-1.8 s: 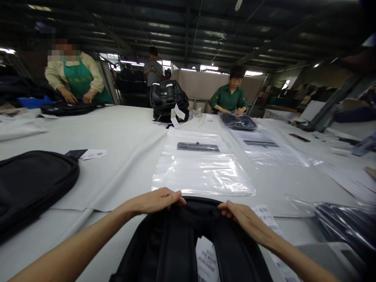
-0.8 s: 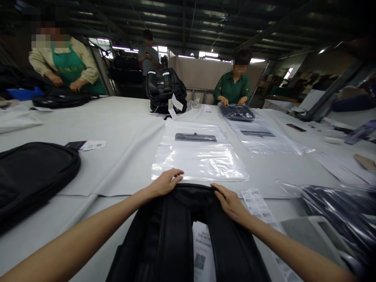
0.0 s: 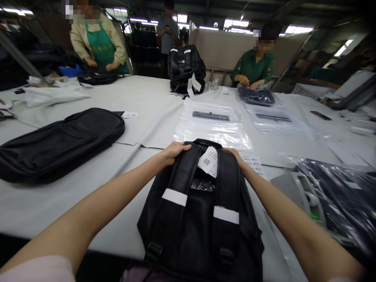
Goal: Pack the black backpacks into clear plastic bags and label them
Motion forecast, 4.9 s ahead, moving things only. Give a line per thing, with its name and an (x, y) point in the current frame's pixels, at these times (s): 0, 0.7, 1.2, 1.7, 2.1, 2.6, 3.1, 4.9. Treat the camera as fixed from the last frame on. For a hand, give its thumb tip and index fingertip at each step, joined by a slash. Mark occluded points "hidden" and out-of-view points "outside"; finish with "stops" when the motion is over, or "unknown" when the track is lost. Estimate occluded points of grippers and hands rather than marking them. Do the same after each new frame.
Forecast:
black backpack: (201, 205) (203, 203) (198, 181) (196, 180) (202, 180) (198, 177) stops
left hand: (193, 147)/(192, 148) (185, 137)/(187, 136) (204, 143)/(207, 145) (197, 161)/(203, 156) (199, 159)/(202, 160) (197, 150)/(196, 156) (186, 153)/(196, 157) (188, 150)/(189, 153)
right hand: (222, 151)/(220, 154) (221, 153)/(219, 154) (222, 165)/(216, 161) (219, 167)/(212, 161) (220, 157)/(216, 153) (212, 157)/(209, 161) (212, 158)/(208, 160) (216, 158)/(215, 160)

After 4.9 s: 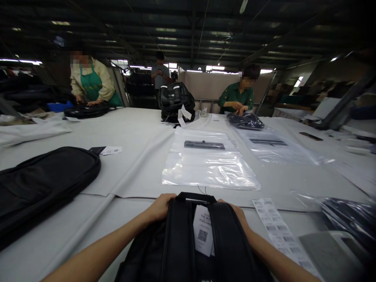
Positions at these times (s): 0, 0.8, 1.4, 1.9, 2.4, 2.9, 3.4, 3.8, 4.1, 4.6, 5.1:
black backpack: (197, 251) (198, 251) (198, 247) (202, 267) outside (201, 280) outside outside outside outside (202, 259)
left hand: (181, 204)/(182, 206) (177, 200)/(176, 206) (174, 198)/(177, 206) (188, 192)/(179, 206) (189, 194)/(178, 207) (198, 216)/(199, 195) (201, 225)/(200, 198) (201, 231)/(201, 204) (200, 231)/(200, 204) (201, 226)/(196, 202) (200, 199)/(199, 202)
right hand: (220, 210)/(218, 212) (224, 212)/(224, 215) (223, 210)/(222, 211) (228, 212)/(224, 209) (236, 190)/(231, 178) (208, 203)/(206, 193) outside outside unknown

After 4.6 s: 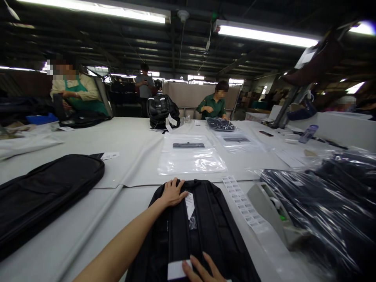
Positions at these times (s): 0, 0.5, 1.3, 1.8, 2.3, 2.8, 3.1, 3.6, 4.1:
black backpack: (193, 239) (189, 209) (186, 184) stops
clear plastic bag: (191, 157) (191, 157) (189, 158) (189, 158) (189, 156) (189, 159) (188, 158) (190, 163) (189, 166)
left hand: (187, 192)/(184, 181) (186, 180)/(186, 183) (177, 163)/(176, 165) (182, 156)/(182, 157) (165, 155)/(165, 156) unknown

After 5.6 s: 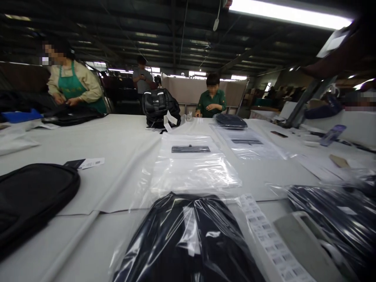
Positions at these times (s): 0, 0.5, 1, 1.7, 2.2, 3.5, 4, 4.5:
black backpack: (189, 247) (189, 247) (189, 247) (189, 247) (189, 247) (182, 269) (184, 250) (184, 255)
clear plastic bag: hidden hidden (187, 247) outside outside outside outside outside

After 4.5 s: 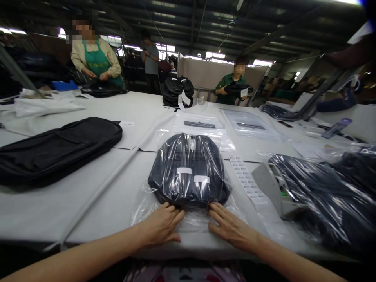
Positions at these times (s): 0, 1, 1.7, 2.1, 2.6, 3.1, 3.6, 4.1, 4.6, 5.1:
clear plastic bag: (190, 179) (190, 179) (192, 171) (192, 169) (191, 168) (189, 170) (192, 169) (192, 170) stops
left hand: (182, 243)/(186, 215) (175, 225)/(183, 219) (181, 195)/(183, 204) (181, 184)/(183, 196) (185, 185)/(178, 193) (184, 184)/(178, 192) (185, 184)/(179, 192) (184, 184)/(179, 193) (187, 177)/(180, 199) (147, 216)/(151, 179)
right hand: (214, 230)/(211, 227) (213, 217)/(207, 215) (214, 199)/(209, 201) (211, 186)/(212, 191) (209, 187)/(217, 192) (244, 192)/(240, 186) (242, 188)/(242, 196) (195, 182)/(192, 170) (181, 186)/(182, 190) (183, 184)/(185, 190)

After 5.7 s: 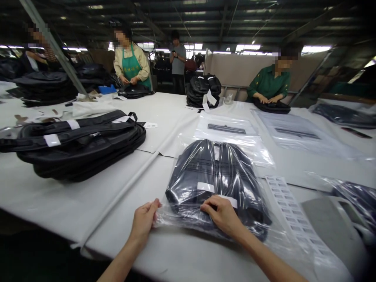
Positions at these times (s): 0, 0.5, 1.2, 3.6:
clear plastic bag: (216, 190) (214, 187) (214, 183) (215, 181)
left hand: (159, 199)/(161, 208) (217, 266)/(210, 252) (229, 233)/(241, 228) (225, 226)/(241, 222)
right hand: (202, 205)/(204, 212) (202, 204)/(205, 210) (246, 196)/(239, 198) outside/(375, 267)

